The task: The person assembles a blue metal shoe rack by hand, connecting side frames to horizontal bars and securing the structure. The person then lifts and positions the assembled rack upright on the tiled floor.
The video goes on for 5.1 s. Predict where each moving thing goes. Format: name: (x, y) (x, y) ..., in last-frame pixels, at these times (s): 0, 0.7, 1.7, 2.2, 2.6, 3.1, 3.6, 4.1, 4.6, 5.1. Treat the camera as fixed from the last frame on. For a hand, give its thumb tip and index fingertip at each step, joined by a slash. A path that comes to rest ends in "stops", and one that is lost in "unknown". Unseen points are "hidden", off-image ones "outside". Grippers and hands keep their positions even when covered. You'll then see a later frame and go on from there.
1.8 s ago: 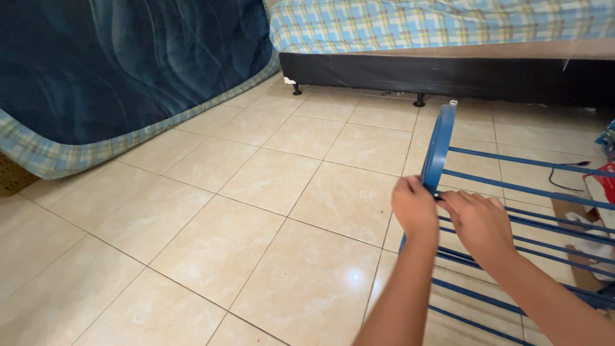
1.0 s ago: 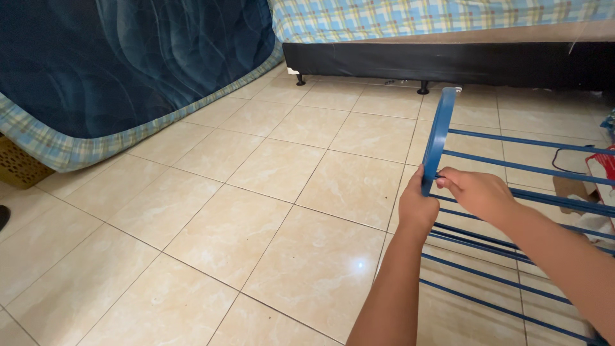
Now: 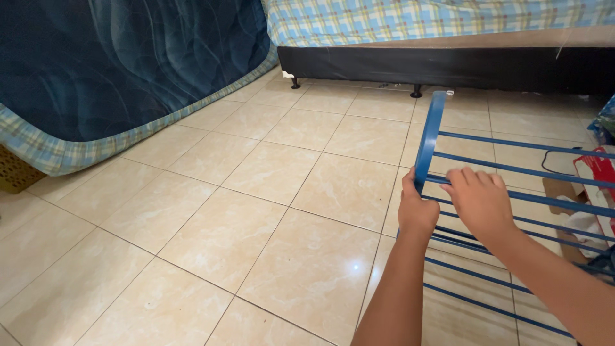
right hand: (442, 188)/(449, 181) (447, 187)/(444, 181) (435, 184)/(436, 177) (447, 181)/(442, 182) (444, 185)/(444, 177) (471, 190)/(467, 181) (456, 190)/(453, 178) (433, 180)/(433, 175) (429, 187)/(431, 176) (454, 185)/(452, 178)

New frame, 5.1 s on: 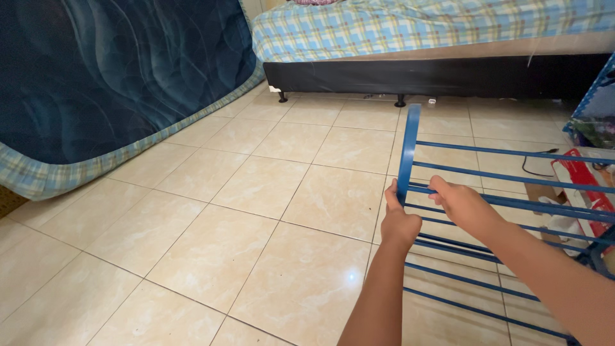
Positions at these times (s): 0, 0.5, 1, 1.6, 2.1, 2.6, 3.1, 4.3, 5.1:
blue shoe rack: (496, 214) (517, 219) (538, 224) (551, 228) (546, 223) (550, 225) (540, 222) (540, 222) (519, 220)
left hand: (410, 222)/(391, 180) (419, 192)/(392, 182) (412, 175)/(393, 178) (414, 175)/(399, 178) (412, 176)/(398, 178) (412, 177)/(399, 180) (396, 205)/(381, 196) (547, 197)/(570, 170) (614, 233)/outside
right hand: (437, 196)/(434, 190) (493, 208)/(480, 185) outside outside outside outside outside outside outside

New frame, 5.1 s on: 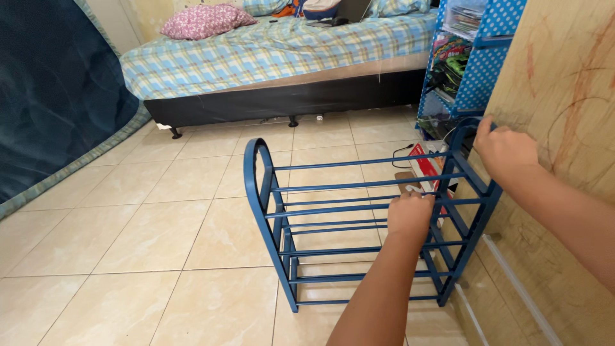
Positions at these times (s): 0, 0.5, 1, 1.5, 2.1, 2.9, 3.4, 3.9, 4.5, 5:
left hand: (423, 210)/(426, 205) (477, 206)/(468, 200) (474, 205)/(478, 206) (473, 205)/(472, 200) (476, 204)/(470, 205) (469, 204)/(469, 205) (473, 204)/(462, 200) (478, 204)/(463, 199) (277, 235)/(246, 222) (287, 252)/(269, 231)
right hand: (494, 146)/(491, 120) (497, 143)/(492, 119) (498, 145)/(493, 120) (485, 195)/(473, 163) (492, 201)/(491, 179) (492, 201)/(489, 183) (493, 202)/(490, 182) (494, 202)/(490, 182) (495, 195)/(490, 185) (501, 198)/(488, 187)

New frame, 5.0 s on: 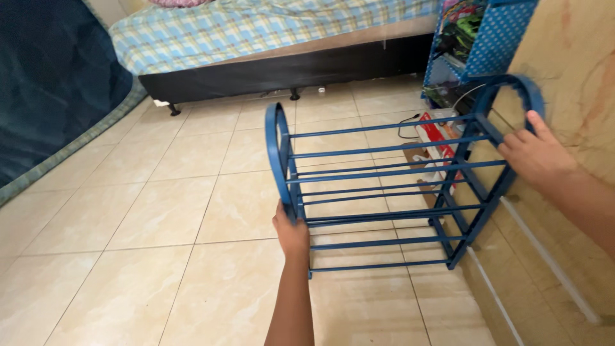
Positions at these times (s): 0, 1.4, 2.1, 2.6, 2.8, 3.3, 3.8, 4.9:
blue shoe rack: (386, 180) (388, 184) (395, 179) (391, 189) (388, 190) (375, 190) (351, 184) (319, 166)
left hand: (298, 220)/(279, 200) (353, 186)/(359, 184) (315, 246)/(288, 238) (307, 239)/(299, 235) (305, 240)/(298, 235) (291, 240)/(283, 236) (263, 235)/(256, 232) (242, 212)/(236, 212)
right hand: (519, 157)/(505, 147) (415, 175)/(412, 171) (472, 222)/(478, 215) (483, 228)/(505, 220) (488, 228)/(506, 222) (475, 217)/(479, 221) (439, 209)/(445, 210) (396, 189)/(404, 193)

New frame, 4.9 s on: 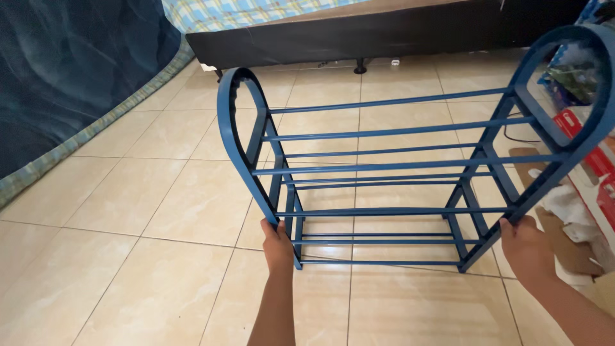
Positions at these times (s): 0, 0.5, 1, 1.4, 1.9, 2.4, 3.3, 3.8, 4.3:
blue shoe rack: (388, 175) (380, 161) (362, 125) (360, 121) (368, 112) (359, 110) (349, 103) (321, 64) (321, 64)
left hand: (280, 223)/(275, 221) (278, 207)/(269, 202) (225, 115)/(191, 98) (241, 95)/(205, 72) (247, 101)/(230, 80) (248, 92)/(234, 72) (245, 93)/(231, 75) (242, 37)/(209, 28) outside
right hand: (502, 222)/(513, 228) (481, 206)/(492, 210) (572, 95)/(585, 70) (500, 49)/(523, 48) (516, 63)/(537, 57) (510, 122)/(501, 68) (486, 69)/(508, 64) (471, 23)/outside outside

